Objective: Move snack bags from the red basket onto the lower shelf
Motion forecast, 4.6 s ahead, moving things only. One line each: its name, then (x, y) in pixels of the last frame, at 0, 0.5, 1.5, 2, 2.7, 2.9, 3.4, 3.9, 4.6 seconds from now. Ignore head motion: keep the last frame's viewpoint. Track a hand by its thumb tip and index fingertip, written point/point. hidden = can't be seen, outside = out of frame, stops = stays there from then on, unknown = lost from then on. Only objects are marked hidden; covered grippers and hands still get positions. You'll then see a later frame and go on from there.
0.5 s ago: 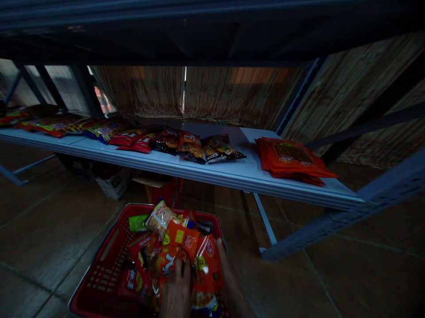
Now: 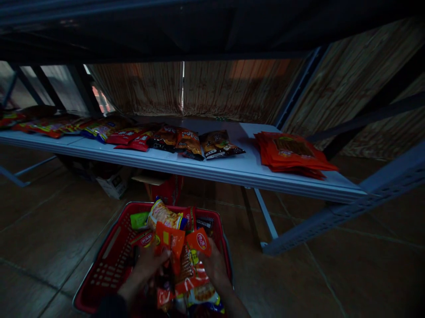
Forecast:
orange spicy-stick snack packet: hidden (195, 264) (247, 240) (213, 248) (202, 233) (202, 239) (206, 246) (202, 243) (189, 242)
orange spicy-stick snack packet: (175, 248) (168, 259) (182, 281) (184, 312) stops

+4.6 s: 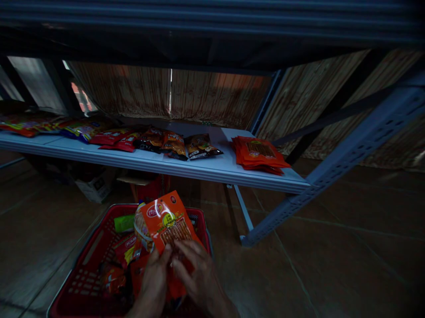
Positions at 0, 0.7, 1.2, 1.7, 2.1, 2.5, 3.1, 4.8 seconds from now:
orange spicy-stick snack packet: (173, 234) (181, 239) (182, 238) (185, 236) (186, 238) (183, 247) (225, 216) (257, 151)
left hand: (168, 242)/(171, 237) (174, 244)/(176, 235) (174, 245)/(175, 245) (178, 250)/(178, 237) (175, 244)/(177, 235) (171, 231)/(174, 232) (209, 215)/(211, 217) (255, 153)/(250, 148)
right hand: (179, 260)/(174, 240) (197, 240)/(192, 238) (194, 250)/(191, 242) (200, 246)/(197, 240) (199, 246)/(196, 234) (199, 247)/(194, 244) (246, 223)/(237, 215) (256, 144)/(255, 138)

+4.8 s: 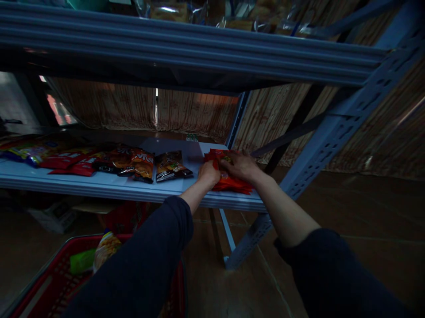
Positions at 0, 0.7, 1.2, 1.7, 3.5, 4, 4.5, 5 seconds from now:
dark brown potato-slice bag: hidden hidden hidden hidden (159, 252) (160, 251) (161, 251) (169, 251)
white, yellow and blue snack bag: (106, 251) (106, 251) (106, 251) (106, 251) (106, 251) (106, 251) (92, 262) (72, 278)
left hand: (222, 171)/(218, 166) (219, 169)/(218, 161) (222, 169)/(219, 162) (222, 170)/(220, 164) outside/(100, 303) outside/(95, 304) unknown
right hand: (223, 162)/(223, 155) (217, 163)/(216, 160) (227, 164)/(227, 159) (226, 164)/(227, 159) outside unknown

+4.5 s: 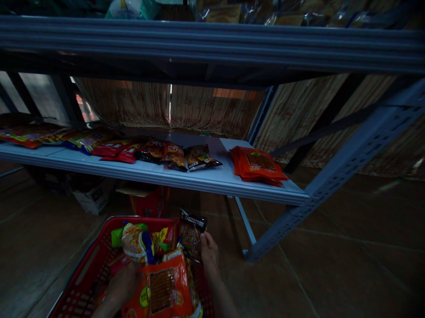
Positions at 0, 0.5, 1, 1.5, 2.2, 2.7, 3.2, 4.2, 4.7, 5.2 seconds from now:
dark brown potato-slice bag: (191, 235) (201, 235) (181, 259) (181, 268) (178, 271) (180, 260) (182, 261) (179, 251) stops
white, yellow and blue snack bag: (139, 240) (128, 245) (127, 251) stops
right hand: (202, 235)/(199, 233) (219, 231)/(212, 233) (197, 247)/(190, 247) (191, 259)/(188, 250) (196, 252)/(190, 256) (197, 252)/(190, 249) (200, 254)/(202, 267) (199, 247)/(195, 251) (198, 247)/(197, 256) (195, 245)/(191, 243)

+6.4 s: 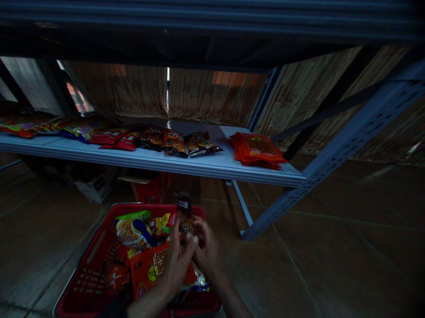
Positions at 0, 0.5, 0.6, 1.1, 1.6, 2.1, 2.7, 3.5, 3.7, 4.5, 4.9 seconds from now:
dark brown potato-slice bag: (185, 223) (183, 227) (185, 229) (184, 228) (186, 228) (186, 228) (188, 237) (188, 247) (189, 244) (183, 231) (190, 232)
left hand: (193, 237)/(180, 220) (180, 230)/(178, 222) (180, 231)/(180, 223) (172, 220)/(175, 218) (174, 223)/(175, 222) (172, 223)/(173, 224) (178, 227)/(178, 230) (180, 219)/(182, 214) (175, 213)/(176, 208) (174, 211)/(171, 214) (184, 221)/(184, 219)
right hand: (191, 234)/(191, 225) (203, 225)/(202, 218) (202, 224)/(199, 221) (202, 228)/(196, 222) (203, 227)/(198, 221) (203, 229)/(197, 224) (205, 225)/(208, 224) (203, 220)/(201, 214) (207, 218)/(206, 211) (202, 223)/(202, 222) (207, 219)/(208, 223)

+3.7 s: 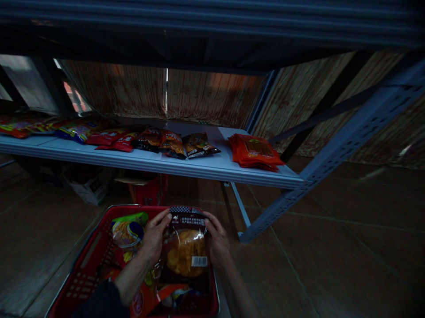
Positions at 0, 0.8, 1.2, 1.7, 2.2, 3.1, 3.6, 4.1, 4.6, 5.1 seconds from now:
dark brown potato-slice bag: (187, 247) (181, 233) (188, 234) (179, 224) (186, 224) (191, 225) (194, 230) (193, 222) (201, 177) (206, 144)
left hand: (173, 215)/(174, 210) (172, 213)/(168, 217) (182, 224)/(182, 221) (177, 219)/(174, 219) (174, 216)/(177, 216) (179, 257)/(188, 238) (177, 258)/(189, 243) unknown
right hand: (205, 220)/(204, 213) (200, 225)/(200, 225) (205, 221)/(206, 225) (183, 243)/(187, 224) (196, 230)/(196, 217) (200, 250)/(191, 230) (208, 254)/(194, 236) (208, 248)/(193, 233) (216, 195)/(205, 189) (219, 151)/(214, 153)

